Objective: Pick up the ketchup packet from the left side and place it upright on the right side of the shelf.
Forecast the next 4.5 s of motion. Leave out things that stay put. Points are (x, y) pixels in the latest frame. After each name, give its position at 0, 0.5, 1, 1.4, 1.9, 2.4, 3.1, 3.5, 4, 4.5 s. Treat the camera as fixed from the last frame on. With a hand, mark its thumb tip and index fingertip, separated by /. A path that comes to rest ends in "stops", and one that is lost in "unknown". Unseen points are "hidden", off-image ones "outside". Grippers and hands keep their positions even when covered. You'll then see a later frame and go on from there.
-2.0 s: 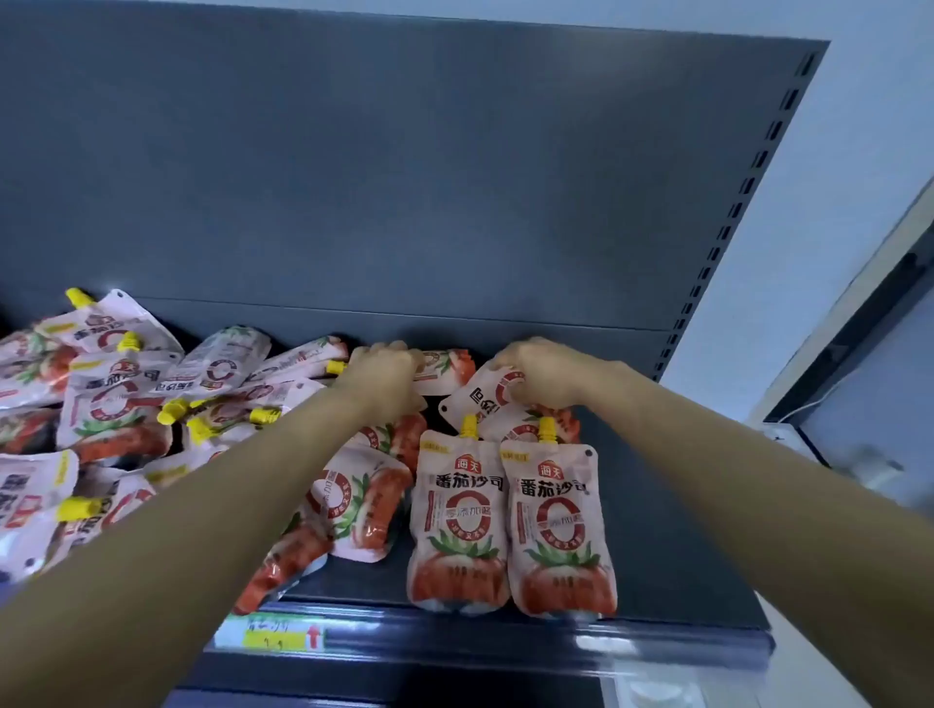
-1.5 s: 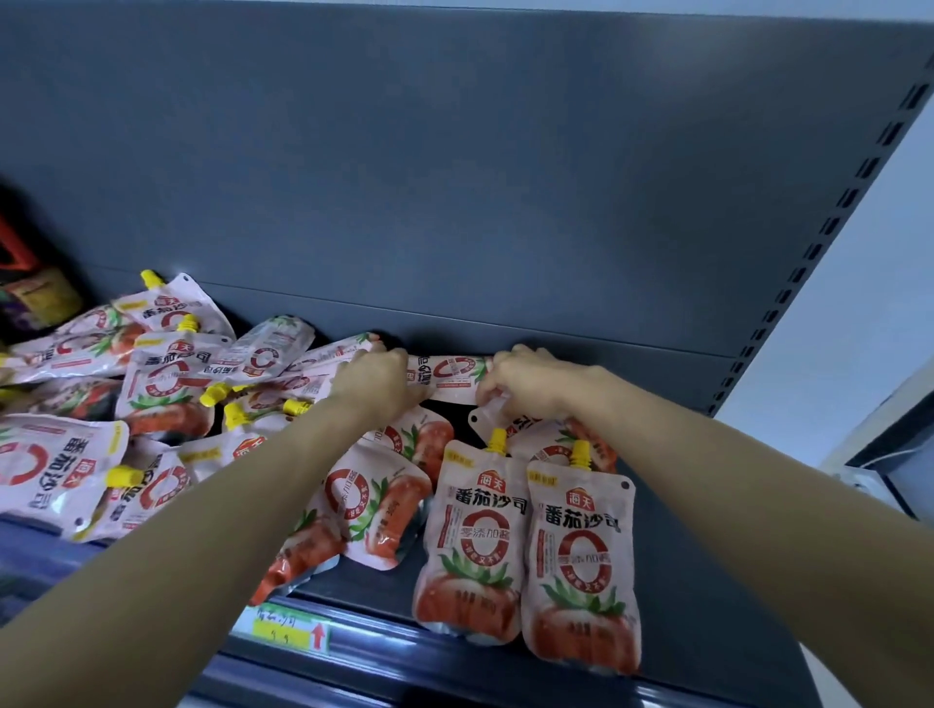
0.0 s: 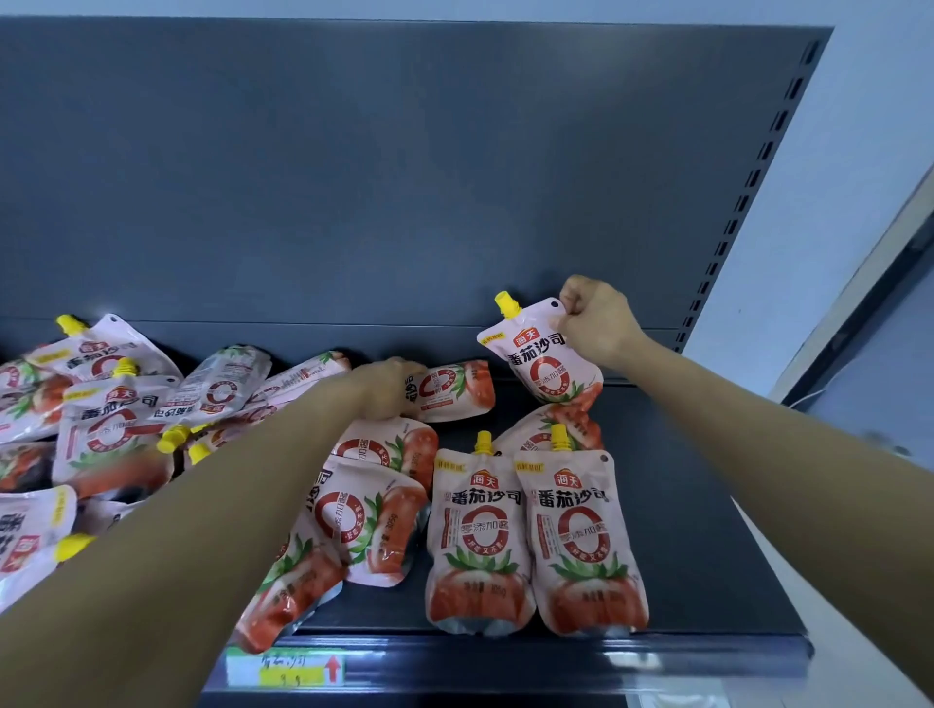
pink ketchup pouch with yellow cap: (543, 358) (553, 356) (561, 356) (547, 357) (543, 361) (546, 361) (585, 356) (584, 360) (599, 356) (600, 358)
pink ketchup pouch with yellow cap: (447, 390) (453, 389) (448, 401) (448, 401) (451, 405) (456, 406) (491, 377) (483, 376) (500, 359) (501, 359)
left hand: (426, 415)/(427, 363) (422, 413)/(457, 362) (401, 377)/(393, 341) (370, 381)/(363, 357) (415, 406)/(391, 392) (421, 406)/(391, 390) (461, 320)/(472, 321) (454, 337)/(462, 330) (506, 320)/(510, 301) (502, 324)/(501, 317)
right hand: (566, 320)/(572, 315) (578, 317)/(575, 314) (606, 315)/(576, 314) (574, 310)/(551, 312) (562, 319)/(541, 319) (567, 320)/(550, 322) (615, 308)/(609, 310) (612, 314)/(607, 315) (635, 304)/(625, 311) (656, 288)/(650, 258)

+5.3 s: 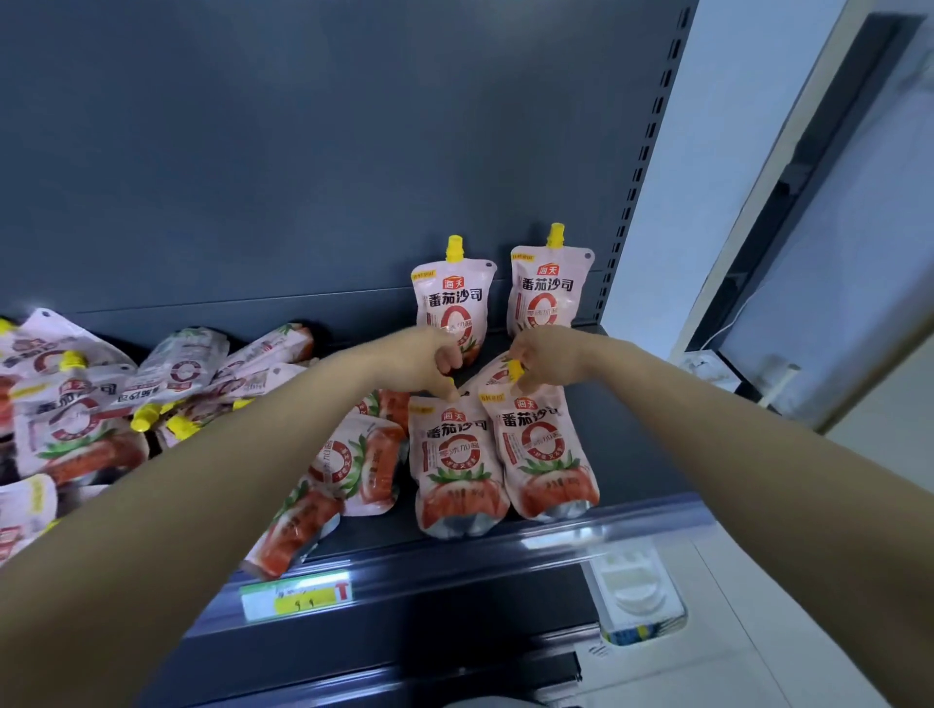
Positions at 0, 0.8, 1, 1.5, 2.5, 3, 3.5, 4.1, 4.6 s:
pink ketchup pouch with yellow cap: (540, 445) (553, 439) (588, 410) (606, 398) (643, 394) (667, 405) (666, 403) (671, 418) (671, 418)
pink ketchup pouch with yellow cap: (492, 377) (492, 377) (492, 377) (492, 377) (530, 370) (538, 358) (555, 359) stops
left hand: (456, 396)/(462, 366) (457, 417)/(446, 371) (496, 402)/(466, 377) (498, 387)/(465, 376) (556, 337)/(567, 315) (571, 317)/(582, 304) (608, 332)/(611, 315) (596, 323)/(601, 304) (590, 301)/(593, 292)
right hand: (514, 389)/(510, 354) (557, 370)/(573, 373) (597, 349)/(588, 357) (599, 333)/(601, 331) (628, 345)/(634, 336) (641, 360)/(631, 349) (669, 353)/(637, 349) (595, 349)/(586, 350) (604, 353)/(585, 342)

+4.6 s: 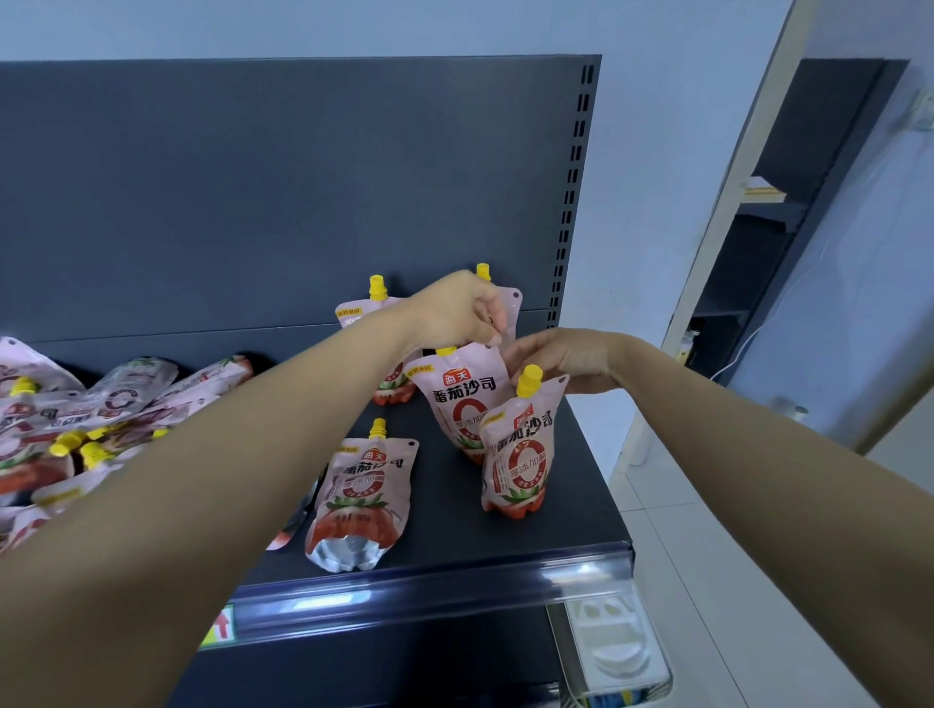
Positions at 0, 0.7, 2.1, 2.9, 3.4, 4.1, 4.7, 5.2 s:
pink ketchup pouch with yellow cap: (378, 336) (378, 336) (378, 336) (379, 361) (477, 407) (490, 408) (480, 392) (482, 398)
pink ketchup pouch with yellow cap: (464, 397) (489, 370) (487, 369) (486, 370) (477, 357) stops
left hand: (495, 341)/(500, 333) (473, 344)/(477, 324) (432, 322)/(431, 323) (359, 323)/(365, 325) (471, 374)/(477, 368) (466, 384)/(482, 365) (461, 357)/(459, 374) (460, 376)/(461, 365)
right hand: (508, 394)/(490, 382) (517, 349)/(525, 351) (540, 301)/(531, 282) (500, 327)/(502, 336) (544, 313)/(525, 312) (535, 287)/(515, 287) (522, 297)/(504, 299) (504, 281)/(484, 283)

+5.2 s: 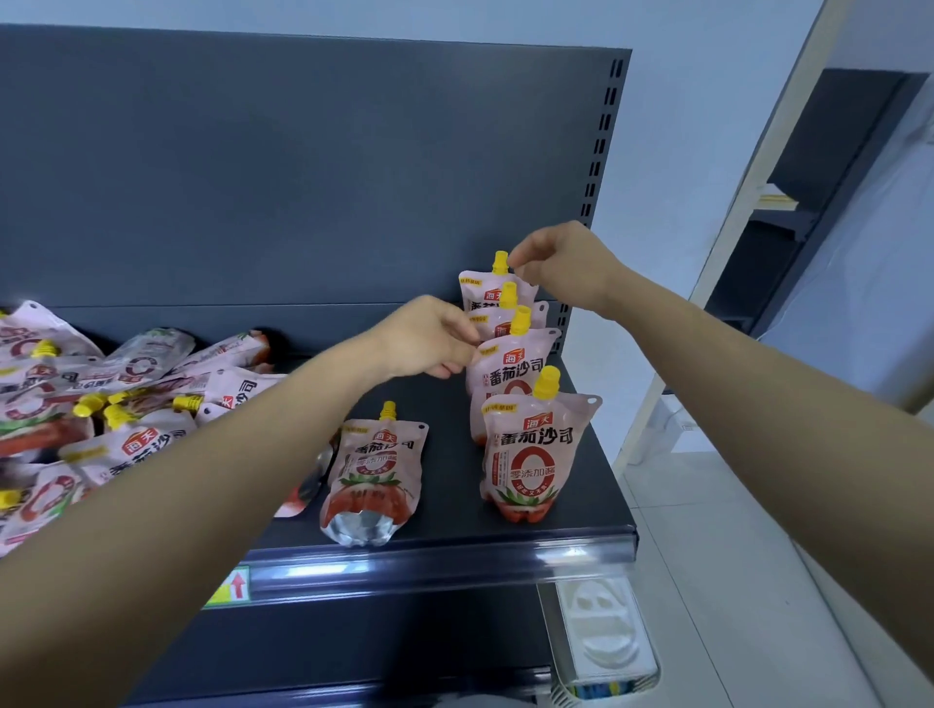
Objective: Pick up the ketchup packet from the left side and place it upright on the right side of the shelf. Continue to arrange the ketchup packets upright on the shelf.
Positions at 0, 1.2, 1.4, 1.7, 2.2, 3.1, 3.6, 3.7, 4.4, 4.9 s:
pink ketchup pouch with yellow cap: (509, 371) (459, 389) stops
pink ketchup pouch with yellow cap: (375, 480) (380, 477) (384, 476) (381, 464) (377, 338) (358, 302) stops
pink ketchup pouch with yellow cap: (248, 394) (256, 404) (253, 402) (255, 397) (239, 359) (337, 360) (332, 349) stops
pink ketchup pouch with yellow cap: (284, 461) (284, 461) (284, 461) (284, 461) (284, 461) (284, 461) (284, 461) (284, 461) (288, 450) (297, 447)
left hand: (480, 355)/(481, 346) (238, 410)/(227, 376) (236, 407)/(217, 396) (235, 391)/(220, 386) (265, 328)/(239, 318) (350, 332)/(344, 306) (287, 330)/(286, 301) (248, 345)/(249, 321) (121, 446)/(98, 445) (128, 429)/(112, 433)
right hand: (526, 266)/(507, 267) (362, 453)/(394, 430) (368, 447)/(396, 433) (387, 414)/(394, 410) (386, 276)/(404, 288) (404, 265)/(394, 259) (331, 215)/(341, 232) (269, 236)/(286, 251) (212, 431)/(226, 424) (225, 414)/(223, 417)

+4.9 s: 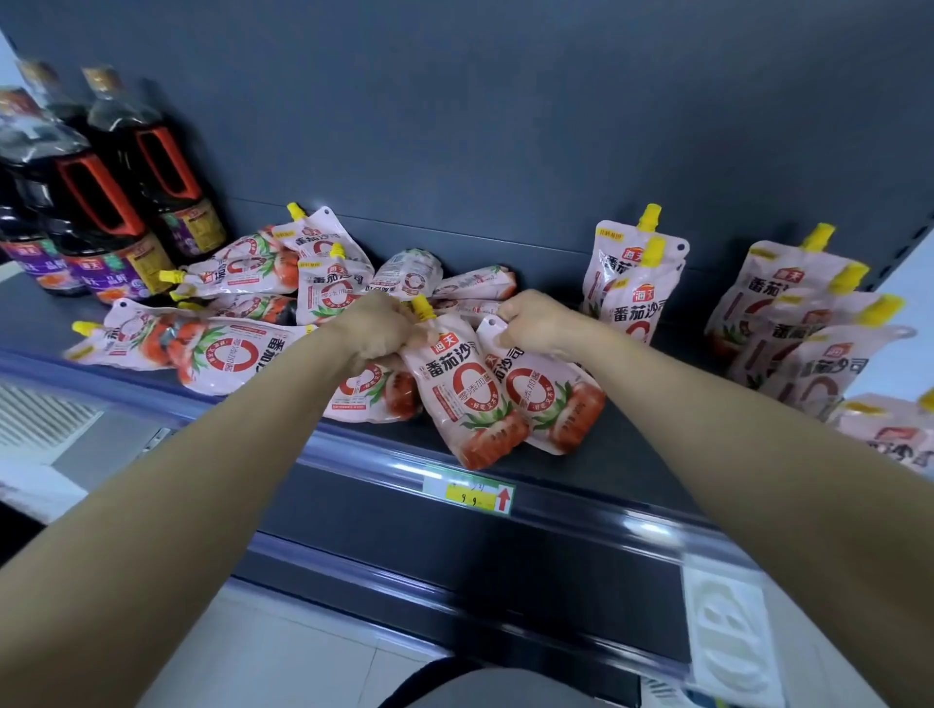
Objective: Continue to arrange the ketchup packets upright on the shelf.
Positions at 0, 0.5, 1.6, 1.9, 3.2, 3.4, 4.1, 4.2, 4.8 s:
pink ketchup pouch with yellow cap: (540, 388) (600, 377) (687, 360) (647, 330) stops
pink ketchup pouch with yellow cap: (467, 391) (523, 397) (644, 423) (662, 415) (626, 425) stops
pink ketchup pouch with yellow cap: (407, 277) (407, 277) (407, 277) (407, 277) (407, 277) (407, 277) (407, 277) (402, 278) (403, 258)
left hand: (435, 339)/(426, 338) (512, 334)/(499, 322) (627, 383)/(635, 372) (654, 380)/(658, 350) (571, 317)/(570, 268) (495, 307)/(502, 267) (358, 294)/(362, 265) (356, 293)/(359, 263) (351, 254)/(356, 236)
right hand: (499, 343)/(502, 345) (627, 306)/(608, 297) (742, 308)/(706, 302) (742, 264)/(708, 265) (601, 162)/(580, 164) (546, 202)/(534, 202) (435, 284)/(439, 262) (428, 291)/(425, 258) (404, 244)/(415, 248)

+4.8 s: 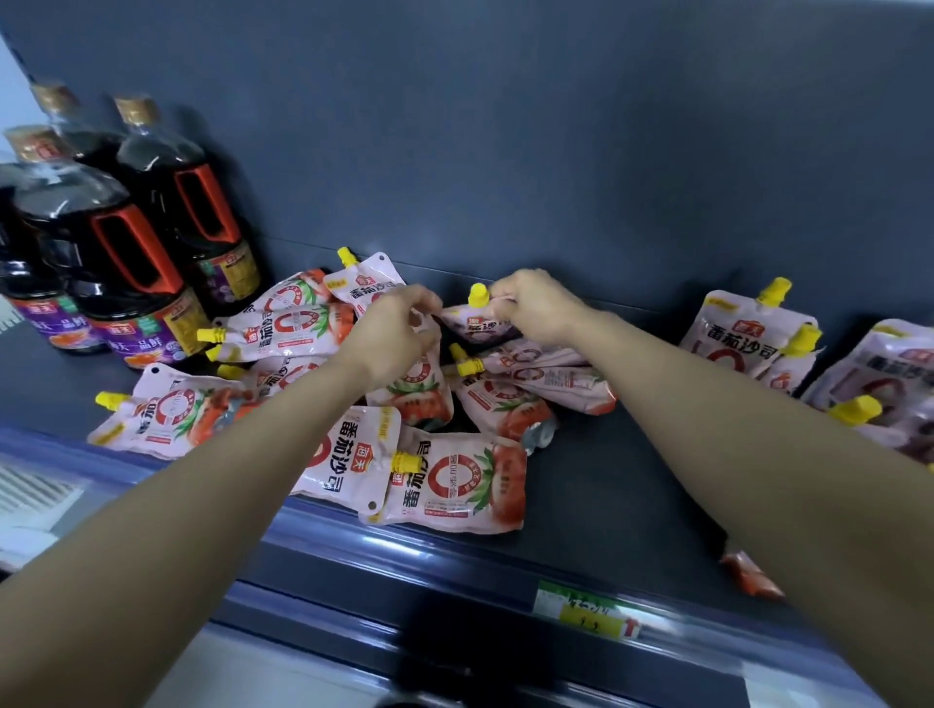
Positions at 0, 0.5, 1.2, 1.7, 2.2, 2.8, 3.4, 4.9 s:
pink ketchup pouch with yellow cap: (477, 318) (533, 281) (619, 278) (621, 278) (613, 316) (618, 319) (633, 299) (633, 299)
pink ketchup pouch with yellow cap: (522, 355) (522, 355) (548, 334) (536, 305) (519, 298) (548, 299) (482, 298) (532, 332)
pink ketchup pouch with yellow cap: (558, 385) (558, 385) (558, 385) (558, 385) (558, 385) (558, 385) (558, 385) (621, 366)
left hand: (436, 325)/(440, 303) (476, 373)/(487, 334) (490, 317)/(505, 310) (509, 262)/(521, 252) (496, 256)/(516, 249) (538, 250)/(538, 250) (469, 243)/(467, 248) (521, 269)/(518, 274)
right hand: (492, 311)/(512, 320) (552, 243)/(558, 265) (653, 222)/(653, 249) (664, 230)/(663, 255) (649, 279)/(646, 290) (653, 280)/(646, 289) (544, 343)/(548, 338) (682, 324)/(669, 318)

